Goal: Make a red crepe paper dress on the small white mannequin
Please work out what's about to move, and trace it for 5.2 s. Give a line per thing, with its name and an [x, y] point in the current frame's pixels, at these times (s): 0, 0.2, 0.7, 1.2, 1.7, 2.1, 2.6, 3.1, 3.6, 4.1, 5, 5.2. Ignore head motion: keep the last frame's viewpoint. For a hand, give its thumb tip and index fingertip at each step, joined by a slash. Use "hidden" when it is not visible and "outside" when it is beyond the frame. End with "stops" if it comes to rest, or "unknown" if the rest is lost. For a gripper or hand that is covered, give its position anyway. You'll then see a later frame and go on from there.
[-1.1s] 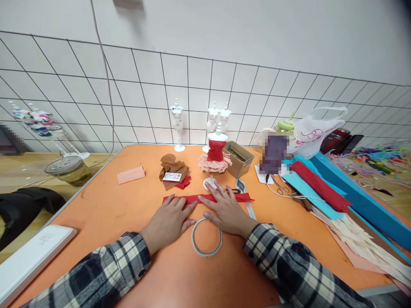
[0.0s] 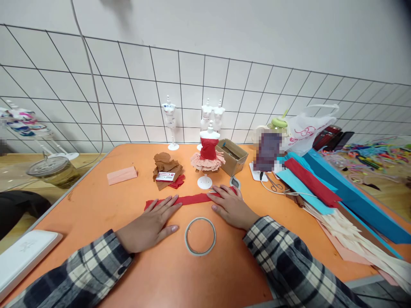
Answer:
red crepe paper strip: [194, 198] [191, 201] [191, 202] [195, 199] [196, 200] [190, 204] [187, 204] [190, 203] [191, 203] [189, 200] [190, 200] [193, 204]
left hand: [176, 226]/[182, 204] [169, 225]/[175, 204] [180, 222]/[183, 200] [189, 223]/[190, 206] [188, 223]/[196, 205] [180, 226]/[189, 206] [178, 229]/[187, 208] [186, 224]/[190, 208] [188, 225]/[193, 207] [191, 225]/[197, 205] [191, 228]/[197, 207] [193, 231]/[201, 209]
right hand: [212, 205]/[208, 196] [215, 199]/[216, 195] [218, 203]/[218, 197] [211, 211]/[206, 198] [199, 224]/[194, 203] [211, 215]/[207, 197] [214, 210]/[221, 215] [217, 210]/[224, 212] [223, 207]/[225, 205] [199, 220]/[196, 200] [216, 213]/[209, 197] [207, 224]/[199, 207]

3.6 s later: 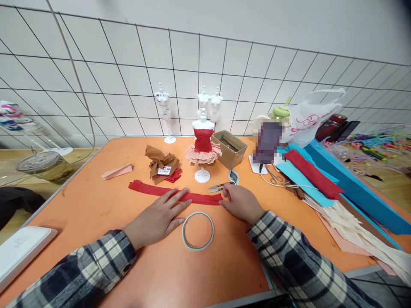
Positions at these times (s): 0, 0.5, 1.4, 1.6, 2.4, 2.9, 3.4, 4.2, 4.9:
left hand: [184, 219]/[190, 201] [187, 219]/[193, 199] [187, 222]/[194, 201] [189, 225]/[197, 203] [158, 204]/[161, 184] [180, 203]/[182, 200] [169, 195]/[171, 197] [163, 194]/[158, 196] [170, 206]/[182, 201]
right hand: [221, 201]/[222, 198] [195, 214]/[192, 195] [212, 207]/[206, 191] [203, 218]/[195, 201] [218, 211]/[210, 201] [216, 200]/[210, 199] [218, 198]/[213, 197] [219, 196]/[222, 200] [221, 198]/[223, 197]

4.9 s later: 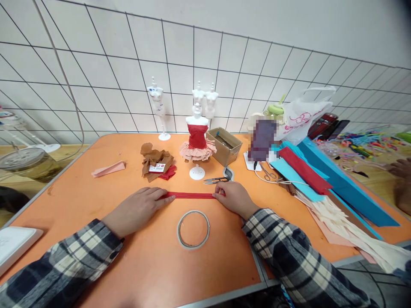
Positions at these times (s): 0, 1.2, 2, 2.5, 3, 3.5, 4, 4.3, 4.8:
red crepe paper strip: [187, 195] [187, 193] [188, 198] [181, 203] [198, 200] [197, 198] [190, 201] [188, 200] [193, 199]
left hand: [164, 204]/[176, 199] [170, 222]/[176, 197] [167, 199]/[167, 200] [158, 191]/[157, 193] [192, 210]/[201, 199] [190, 209]/[195, 200] [180, 205]/[187, 201] [174, 201]/[186, 200] [175, 203]/[191, 202]
right hand: [215, 195]/[217, 193] [206, 196]/[201, 191] [210, 196]/[210, 197] [210, 203]/[205, 197] [211, 196]/[206, 189] [207, 201]/[201, 188] [216, 194]/[210, 190] [217, 193]/[212, 195] [219, 195]/[210, 196]

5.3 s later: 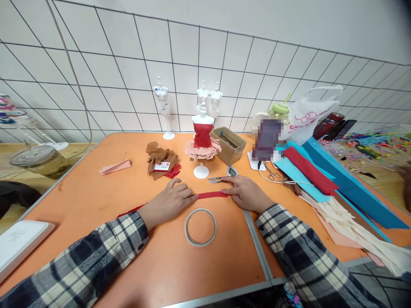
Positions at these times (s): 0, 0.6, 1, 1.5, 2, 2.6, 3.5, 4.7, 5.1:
left hand: [188, 198]/[198, 197] [192, 201]/[200, 198] [188, 201]/[200, 198] [190, 201]/[203, 195] [182, 204]/[189, 192] [181, 194]/[183, 195] [188, 199]/[196, 188] [193, 200]/[199, 197] [195, 200]/[202, 194]
right hand: [231, 191]/[221, 192] [212, 201]/[205, 190] [226, 194]/[219, 186] [210, 203]/[203, 189] [217, 201]/[212, 189] [200, 194]/[196, 191] [205, 196]/[196, 194] [216, 195]/[208, 197] [217, 196]/[210, 195]

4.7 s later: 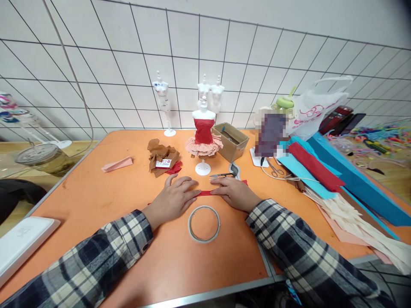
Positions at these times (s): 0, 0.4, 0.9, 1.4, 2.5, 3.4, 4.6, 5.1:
red crepe paper strip: [204, 193] [203, 193] [207, 192] [197, 195] [200, 185] [194, 191] [196, 194] [198, 193]
roll of thin tape: [204, 223] [204, 223] [193, 221] [185, 222] stops
left hand: [195, 197]/[201, 193] [197, 197]/[203, 191] [200, 199]/[207, 193] [173, 203]/[183, 197] [176, 192]/[178, 196] [165, 192]/[176, 195] [170, 207]/[183, 198] [154, 196]/[160, 186]
right hand: [218, 192]/[210, 194] [219, 192]/[212, 192] [219, 193]/[212, 191] [224, 191]/[219, 188] [225, 185]/[221, 181] [203, 194]/[198, 193] [205, 196]/[199, 194] [206, 195]/[202, 194]

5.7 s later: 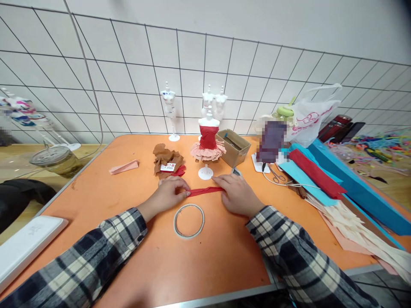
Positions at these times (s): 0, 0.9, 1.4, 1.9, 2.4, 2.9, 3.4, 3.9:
red crepe paper strip: [209, 190] [194, 190] [195, 191] [200, 192] [201, 192] [201, 194] [203, 175] [212, 152]
left hand: [189, 192]/[188, 193] [183, 191]/[185, 192] [185, 194]/[183, 192] [189, 200]/[189, 192] [190, 201]/[187, 193] [188, 192]/[187, 194] [196, 175]/[191, 180] unknown
right hand: [219, 192]/[210, 181] [199, 191]/[195, 189] [202, 191]/[200, 193] [207, 190]/[203, 194] [207, 190]/[203, 194] [189, 200]/[189, 180] [195, 179]/[195, 176] [206, 150]/[216, 142]

